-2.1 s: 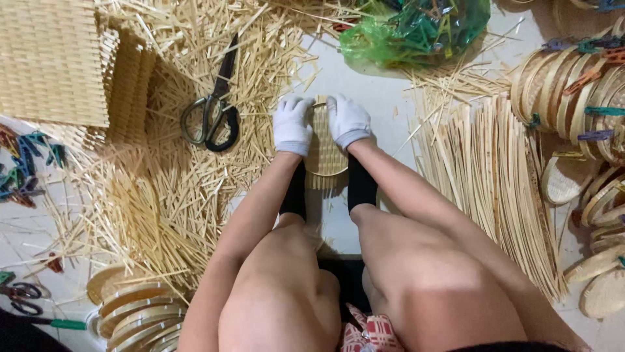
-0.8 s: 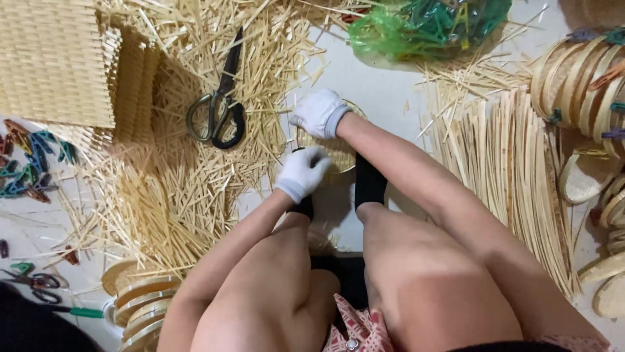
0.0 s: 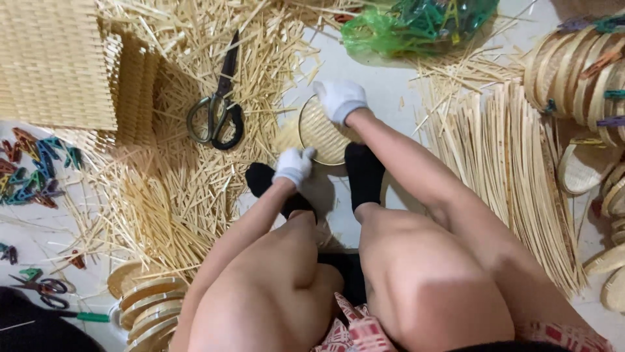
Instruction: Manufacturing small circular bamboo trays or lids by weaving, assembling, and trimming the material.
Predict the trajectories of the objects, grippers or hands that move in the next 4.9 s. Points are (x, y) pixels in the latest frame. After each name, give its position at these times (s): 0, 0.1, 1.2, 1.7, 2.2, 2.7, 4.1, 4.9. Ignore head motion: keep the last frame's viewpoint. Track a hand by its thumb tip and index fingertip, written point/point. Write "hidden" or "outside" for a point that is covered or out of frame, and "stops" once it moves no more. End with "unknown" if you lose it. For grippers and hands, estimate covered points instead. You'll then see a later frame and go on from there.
round woven bamboo tray on a wooden mold: (328, 130) (339, 128) (336, 145) (336, 145) (335, 145) (336, 144) (328, 141) (331, 156)
left hand: (313, 148)/(304, 159) (312, 135)/(300, 141) (318, 120)/(317, 104) (319, 117)/(325, 109) (315, 113)/(319, 109) (312, 118)/(309, 124) (314, 170)/(307, 169) (309, 151)/(300, 137)
right hand: (314, 86)/(319, 91) (347, 86)/(348, 96) (342, 111)/(335, 102) (332, 115)/(334, 101) (328, 103)/(331, 107) (327, 104)/(334, 107) (375, 119)/(366, 100) (343, 125)/(344, 125)

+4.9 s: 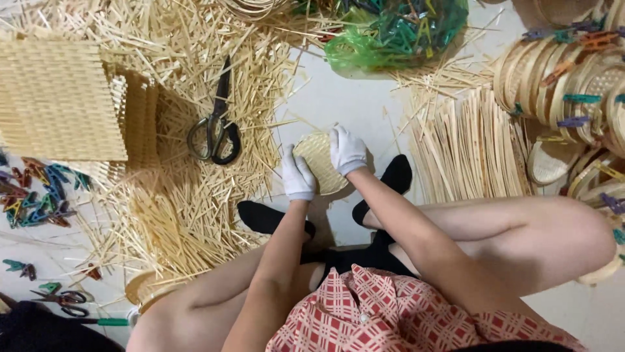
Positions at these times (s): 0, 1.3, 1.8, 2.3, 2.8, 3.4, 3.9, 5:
round woven bamboo tray on a wooden mold: (321, 163) (298, 252) (293, 296) (321, 201) (322, 192) (340, 207) (350, 210) (339, 120)
thin bamboo rim strip: hidden hidden hidden hidden hidden hidden (284, 238) (215, 151)
left hand: (299, 160)/(290, 147) (277, 259)/(278, 261) (287, 304)/(282, 328) (258, 277)/(189, 263) (258, 204)/(257, 175) (193, 212)/(204, 218) (294, 229)/(302, 224) (216, 191)/(215, 181)
right hand: (332, 132)/(334, 132) (320, 243)/(319, 227) (311, 295)/(310, 285) (376, 178)/(366, 165) (391, 176)/(376, 157) (384, 212)/(382, 186) (372, 219)/(366, 219) (323, 130)/(336, 94)

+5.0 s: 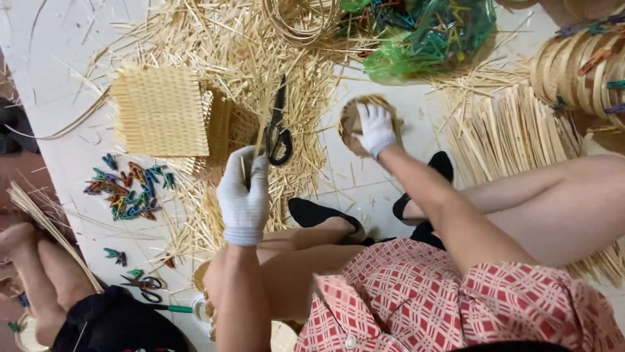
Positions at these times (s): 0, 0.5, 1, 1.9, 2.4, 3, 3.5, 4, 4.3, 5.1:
round woven bamboo tray on a wooden mold: (367, 125) (366, 138) (371, 137) (360, 146) (360, 146) (360, 146) (360, 146) (373, 148) (347, 135) (382, 151)
large black-handled scissors: (275, 124) (275, 124) (275, 124) (275, 124) (275, 124) (263, 133) (263, 144) (229, 204) (212, 191) (334, 197)
thin bamboo rim strip: (262, 127) (264, 115) (228, 123) (278, 162) (106, 195) hidden hidden hidden hidden hidden
left hand: (261, 159)/(261, 152) (264, 149)/(263, 141) (243, 140)/(254, 143) (276, 162)/(275, 150) (149, 200)/(153, 199) (260, 155)/(249, 146) (269, 155)/(256, 155) (229, 212)/(218, 215) (223, 197)/(215, 194) (328, 196)/(315, 192)
right hand: (352, 135)/(364, 103) (351, 147)/(353, 115) (359, 148)/(364, 111) (320, 200)/(320, 205) (360, 189)/(358, 172) (370, 209)/(374, 198) (374, 204)/(375, 192) (391, 147)/(388, 146) (357, 135)/(350, 126) (400, 128)/(391, 117)

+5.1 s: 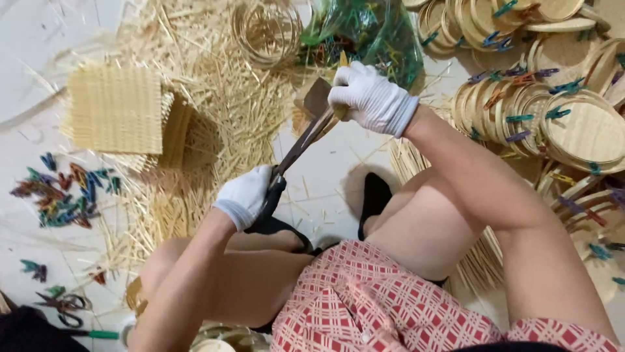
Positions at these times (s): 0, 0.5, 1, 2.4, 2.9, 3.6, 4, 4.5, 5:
round woven bamboo tray on a wooden mold: (322, 110) (320, 101) (319, 67) (313, 68) (298, 84) (304, 80) (304, 84) (319, 76) (314, 83)
large black-handled scissors: (284, 166) (290, 165) (284, 158) (295, 150) (292, 149) (295, 147) (298, 149) (303, 152) (303, 149)
left hand: (282, 181)/(270, 180) (288, 179)/(277, 183) (285, 177)/(276, 175) (295, 172)/(289, 172) (297, 174)/(292, 167) (299, 173)/(294, 170) (305, 174)/(298, 164) (308, 181)/(299, 178) (306, 163)/(302, 166)
right hand: (343, 118)/(335, 107) (339, 113)/(320, 93) (335, 83)/(326, 42) (330, 13)/(327, 29) (311, 24)/(311, 45) (321, 19)/(312, 38) (315, 26)/(310, 47) (332, 13)/(318, 25) (326, 31)/(320, 42)

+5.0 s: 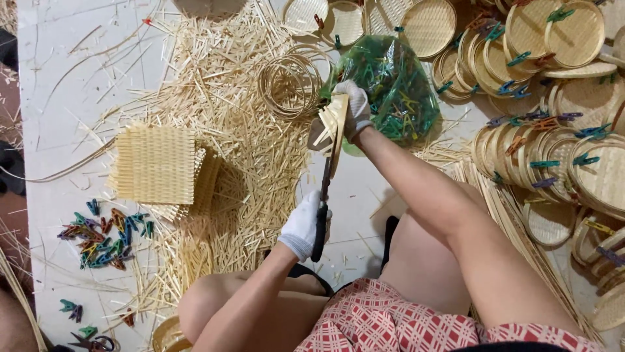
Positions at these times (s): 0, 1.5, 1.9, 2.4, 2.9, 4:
large black-handled scissors: (324, 190) (326, 195) (323, 195) (321, 188) (324, 191) (312, 182)
right hand: (343, 84)/(338, 93) (353, 73)/(345, 92) (345, 75)/(340, 93) (339, 82)/(334, 103) (342, 82)/(338, 104) (360, 66)/(346, 82)

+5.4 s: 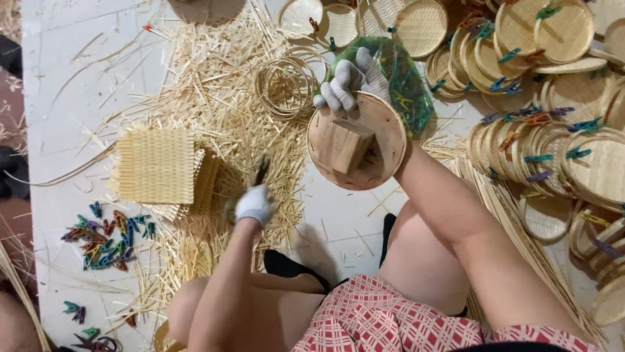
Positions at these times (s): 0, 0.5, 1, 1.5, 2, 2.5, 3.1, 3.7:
round woven bamboo tray on a wooden mold: (356, 140) (321, 153) (292, 170) (291, 162) (296, 166) (301, 166) (339, 162) (350, 166)
large black-handled scissors: (257, 186) (241, 221) stops
left hand: (273, 200)/(270, 195) (280, 162)/(284, 152) (265, 171)/(261, 157) (249, 167)/(263, 155) (254, 160)/(261, 159) (258, 155)/(264, 155) (295, 149)/(276, 126) (310, 148)/(296, 127)
right hand: (362, 49)/(345, 82) (321, 112)/(296, 97) (297, 154)/(289, 141) (312, 132)/(305, 129) (313, 132)/(311, 135) (316, 130)/(313, 129) (325, 147)/(329, 145) (340, 148)/(341, 143)

